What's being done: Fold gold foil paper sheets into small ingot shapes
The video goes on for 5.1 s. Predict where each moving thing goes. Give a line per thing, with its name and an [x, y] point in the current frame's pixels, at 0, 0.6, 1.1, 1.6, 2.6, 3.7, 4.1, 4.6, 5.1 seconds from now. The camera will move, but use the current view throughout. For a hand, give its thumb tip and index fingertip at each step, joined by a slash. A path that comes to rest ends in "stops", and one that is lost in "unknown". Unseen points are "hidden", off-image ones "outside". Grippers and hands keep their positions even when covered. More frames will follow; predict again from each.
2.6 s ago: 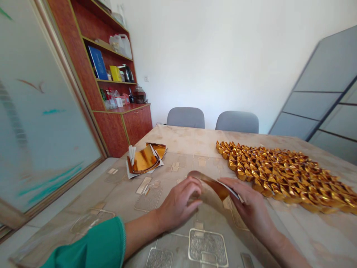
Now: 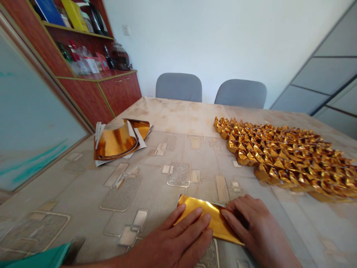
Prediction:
left hand: [194, 252]/[212, 234] [196, 254]/[211, 236] outside/[216, 237] outside/[200, 241] outside/[187, 247] [183, 241]/[181, 243] [182, 228]/[179, 231] stops
right hand: [224, 209]/[228, 220] [223, 207]/[229, 217] outside/[214, 239] outside/[220, 241] outside/[211, 241] [208, 248]/[204, 262] [210, 236]/[210, 252] [209, 234]/[212, 250] [209, 233]/[212, 249]

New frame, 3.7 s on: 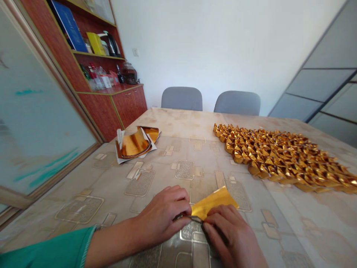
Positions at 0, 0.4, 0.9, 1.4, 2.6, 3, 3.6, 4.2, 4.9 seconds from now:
gold foil paper sheet: [213, 203] [211, 203] [210, 204] [210, 204] [216, 206] [215, 207] [216, 205] [213, 208] [209, 210]
left hand: [190, 217]/[188, 219] [189, 210]/[186, 211] [187, 211]/[184, 211] [186, 212]/[184, 211] [198, 225]/[204, 222] [179, 223]/[191, 220] [197, 233]/[206, 220] [192, 225]/[200, 213] [194, 219]/[202, 217]
right hand: [209, 220]/[207, 232] [210, 213]/[211, 226] [210, 212]/[212, 225] [210, 212]/[212, 225] [211, 253]/[208, 223] [212, 258]/[210, 225] [213, 253]/[207, 222] [214, 249]/[205, 221] [220, 224]/[217, 222]

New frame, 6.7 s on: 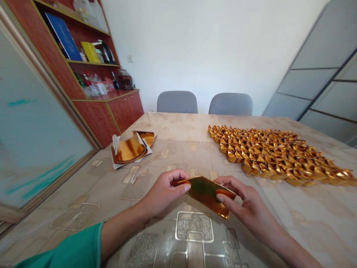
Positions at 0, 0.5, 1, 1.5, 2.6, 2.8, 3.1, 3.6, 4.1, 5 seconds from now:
gold foil paper sheet: [206, 194] [209, 221] [196, 218] [192, 215] [191, 221] [190, 221] [193, 217] [195, 215] [201, 212] [199, 190]
left hand: [190, 187]/[189, 187] [195, 189]/[197, 196] [195, 207]/[199, 201] [202, 211]/[200, 206] [182, 256]/[190, 238] [182, 258]/[189, 239] [184, 239]/[188, 240] [182, 242]/[190, 240] [199, 223]/[194, 227] [194, 192]/[189, 189]
right hand: [216, 195]/[212, 188] [218, 227]/[213, 230] [205, 235]/[201, 239] [193, 227]/[190, 233] [193, 218]/[191, 216] [193, 218]/[192, 218] [195, 222]/[195, 222] [201, 222]/[203, 227] [205, 200]/[204, 204] [211, 179]/[211, 181]

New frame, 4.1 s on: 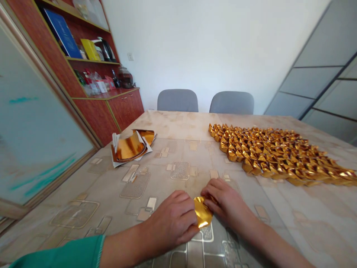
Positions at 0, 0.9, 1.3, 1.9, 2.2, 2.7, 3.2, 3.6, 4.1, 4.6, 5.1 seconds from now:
gold foil paper sheet: [202, 211] [200, 189] [203, 168] [207, 167] [210, 167] [206, 169] [206, 178] [206, 199] [204, 199] [203, 195] [204, 194]
left hand: [200, 222]/[195, 226] [196, 191]/[190, 188] [200, 179]/[194, 177] [205, 184]/[201, 188] [202, 187]/[205, 182] [199, 178]/[199, 176] [191, 180]/[195, 180] [198, 195]/[201, 201] [195, 208]/[202, 208] [191, 209]/[204, 203] [191, 210]/[205, 201]
right hand: [206, 199]/[206, 203] [213, 178]/[213, 180] [200, 179]/[203, 184] [208, 176]/[211, 185] [212, 174]/[216, 184] [205, 179]/[209, 187] [220, 179]/[217, 173] [217, 200]/[217, 206] [213, 207]/[211, 209] [208, 191]/[210, 197] [210, 191]/[211, 194]

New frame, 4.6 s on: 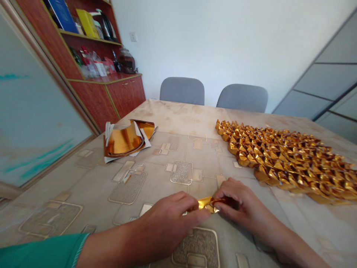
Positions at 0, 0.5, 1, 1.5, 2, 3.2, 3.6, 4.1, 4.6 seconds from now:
gold foil paper sheet: [207, 205] [208, 204] [208, 205] [207, 205] [212, 203] [205, 205] [206, 204] [202, 203] [202, 212]
left hand: [192, 223]/[209, 218] [193, 224]/[209, 215] [192, 228]/[208, 215] [188, 226]/[208, 216] [194, 223]/[211, 218] [190, 249]/[207, 212] [184, 248]/[206, 221] [201, 206]/[199, 199] [206, 208]/[205, 201]
right hand: [214, 202]/[216, 208] [216, 201]/[216, 204] [215, 201]/[215, 202] [213, 198]/[215, 201] [213, 197]/[215, 195] [209, 200]/[214, 199] [208, 202]/[214, 199] [213, 196]/[212, 195] [212, 198]/[213, 201]

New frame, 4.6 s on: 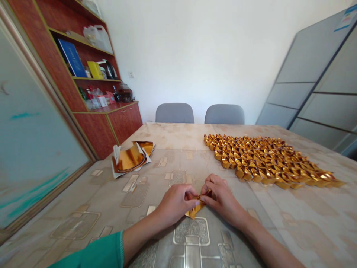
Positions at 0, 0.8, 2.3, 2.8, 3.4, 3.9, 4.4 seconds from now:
gold foil paper sheet: [195, 208] [201, 190] [199, 193] [200, 191] [203, 190] [204, 189] [204, 201]
left hand: [198, 203]/[198, 199] [191, 189]/[192, 194] [195, 191]/[193, 189] [197, 203]/[199, 195] [197, 202]/[202, 190] [194, 197]/[200, 182] [186, 193]/[192, 195]
right hand: [203, 196]/[203, 197] [213, 182]/[213, 191] [205, 189]/[203, 184] [203, 196]/[204, 168] [202, 198]/[204, 166] [209, 195]/[206, 167] [200, 220]/[194, 190]

